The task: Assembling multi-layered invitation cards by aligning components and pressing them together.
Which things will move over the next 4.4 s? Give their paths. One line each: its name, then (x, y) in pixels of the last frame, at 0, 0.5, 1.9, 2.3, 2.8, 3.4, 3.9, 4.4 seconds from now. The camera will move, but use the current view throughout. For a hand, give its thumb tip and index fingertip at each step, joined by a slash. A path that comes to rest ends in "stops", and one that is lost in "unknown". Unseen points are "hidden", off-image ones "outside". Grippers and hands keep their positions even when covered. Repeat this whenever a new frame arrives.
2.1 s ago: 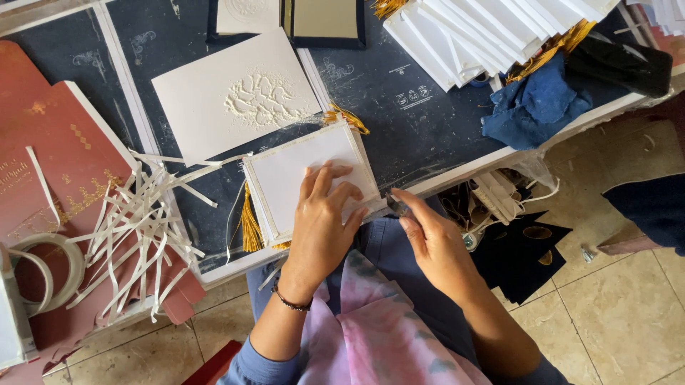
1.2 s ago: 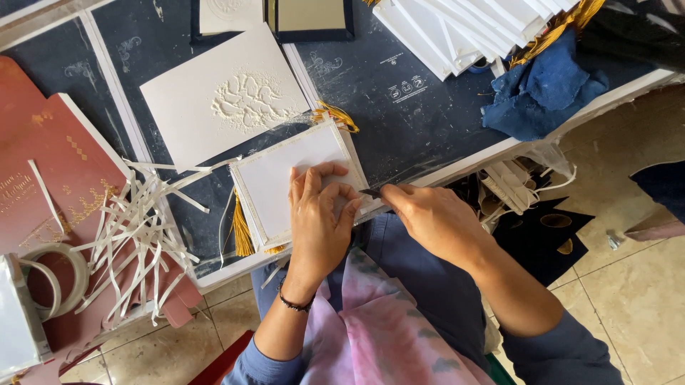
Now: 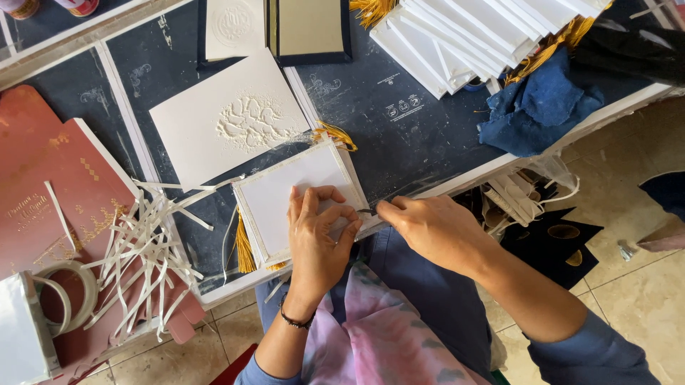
pink utility knife: (374, 212) (373, 213) (343, 218) (260, 260) (254, 261) (253, 265) (253, 264) (281, 233)
white tape backing strip: (355, 215) (323, 211) (279, 255) (285, 262) (284, 270) (288, 270) (281, 279) (274, 287)
left hand: (359, 221)/(353, 224) (326, 215)/(322, 218) (268, 267)/(256, 264) (265, 266)/(260, 271) (259, 272)/(257, 281) (260, 276)/(260, 280) (249, 273)/(252, 276) (115, 276)/(110, 272)
right hand: (396, 218)/(382, 217) (402, 221)/(381, 218) (373, 219)/(364, 203) (293, 251)/(288, 245) (294, 249)/(283, 250) (291, 256)/(289, 259) (299, 259)/(288, 264) (308, 227)/(308, 230)

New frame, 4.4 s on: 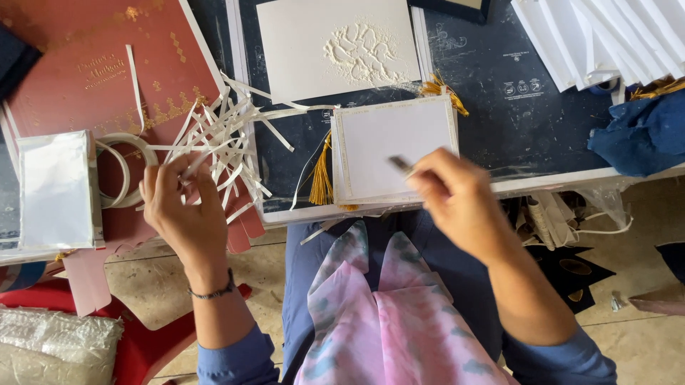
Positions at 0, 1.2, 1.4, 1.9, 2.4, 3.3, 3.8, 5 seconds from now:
pink utility knife: (409, 171) (522, 143) stops
left hand: (201, 166)/(199, 160) (310, 157)/(317, 156) (307, 157)/(314, 155) (326, 168)/(334, 161) (342, 178)/(351, 172) (347, 180)/(352, 173) (347, 181)/(352, 174) (342, 177)/(347, 174)
right hand: (415, 178)/(415, 180) (397, 76)/(385, 61) (416, 63)/(395, 59) (498, 184)/(472, 159) (469, 213)/(462, 178) (475, 211)/(468, 176) (480, 209)/(477, 172) (365, 92)/(385, 76)

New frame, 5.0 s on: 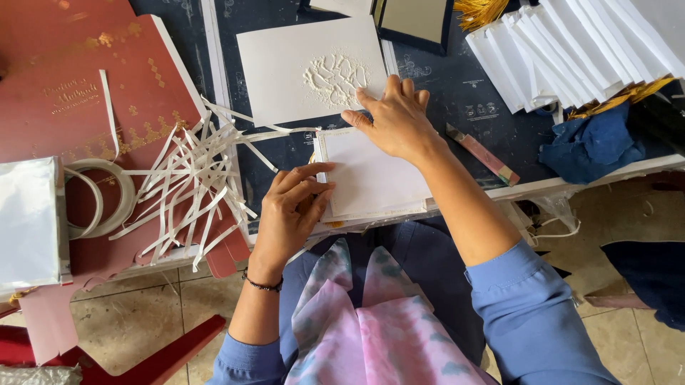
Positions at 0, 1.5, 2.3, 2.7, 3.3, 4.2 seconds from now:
right hand: (344, 113)/(361, 99) (367, 238)/(337, 210) (365, 137)/(362, 110) (338, 109)/(347, 92) (408, 156)/(385, 146) (371, 231)/(371, 197)

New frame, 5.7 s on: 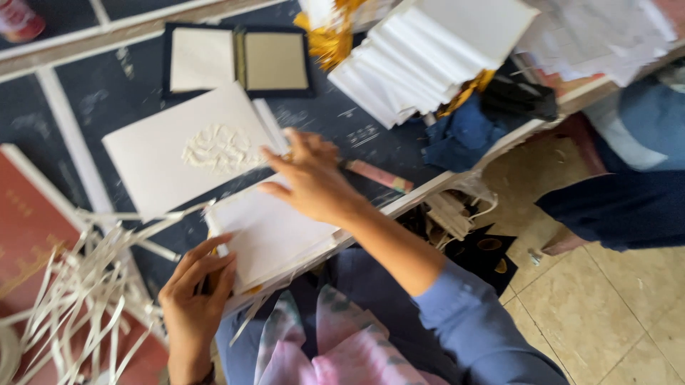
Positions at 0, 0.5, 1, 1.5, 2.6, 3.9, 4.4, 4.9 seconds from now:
right hand: (263, 187)/(261, 152) (226, 175)/(234, 149) (226, 162)/(237, 139) (359, 201)/(336, 192) (358, 243)/(343, 227) (386, 237)/(371, 217) (355, 250)/(340, 223) (342, 259)/(317, 233)

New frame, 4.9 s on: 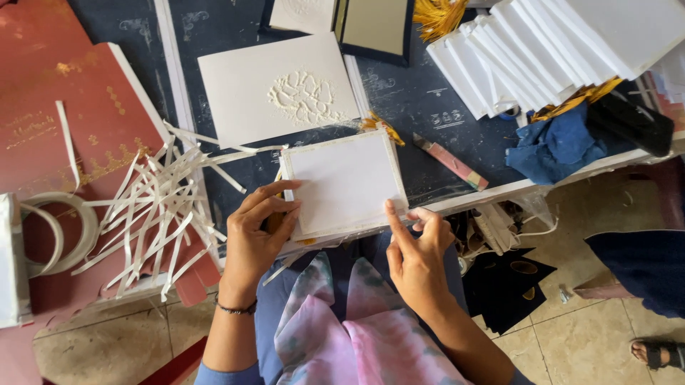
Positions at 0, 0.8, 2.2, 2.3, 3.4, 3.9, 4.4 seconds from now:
pink utility knife: (452, 163) (452, 163) (452, 163) (452, 163) (452, 163) (435, 155) (456, 184)
white card with gold tassel: (345, 184) (345, 184) (407, 111) (419, 106) outside stops
white card with gold tassel: hidden hidden (340, 188) (340, 188) (341, 183) (342, 183) (343, 175)
left hand: (296, 213)/(298, 210) (292, 212)/(295, 206) (286, 207)/(283, 184) (285, 206)/(283, 185) (319, 228)/(306, 184) (325, 228)/(307, 209) (324, 221)/(314, 209)
right hand: (399, 237)/(385, 205) (440, 225)/(429, 196) (451, 158)/(434, 158) (460, 159)/(436, 156) (675, 45)/(656, 74) (430, 156)/(430, 133) (456, 191)/(447, 170)

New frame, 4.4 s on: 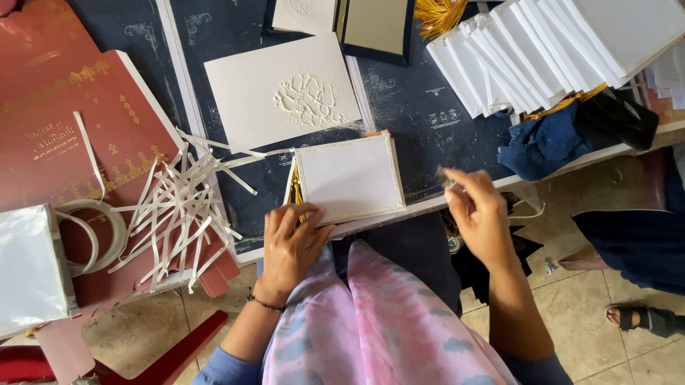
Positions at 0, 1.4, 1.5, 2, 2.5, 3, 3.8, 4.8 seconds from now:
pink utility knife: (452, 186) hidden hidden (357, 229) (389, 214) (403, 217) stops
left hand: (332, 223)/(323, 213) (338, 241)/(345, 231) (308, 234)/(318, 227) (304, 231)/(310, 228) (306, 226)/(307, 227) (364, 238)/(377, 224) (366, 235)/(384, 216) (364, 232)/(381, 216)
right hand: (451, 193)/(443, 174) (436, 216)/(426, 190) (431, 219)/(421, 192) (362, 239)/(344, 216) (389, 224)/(378, 201) (405, 228)/(395, 203) (409, 227)/(396, 205) (409, 219)/(393, 201)

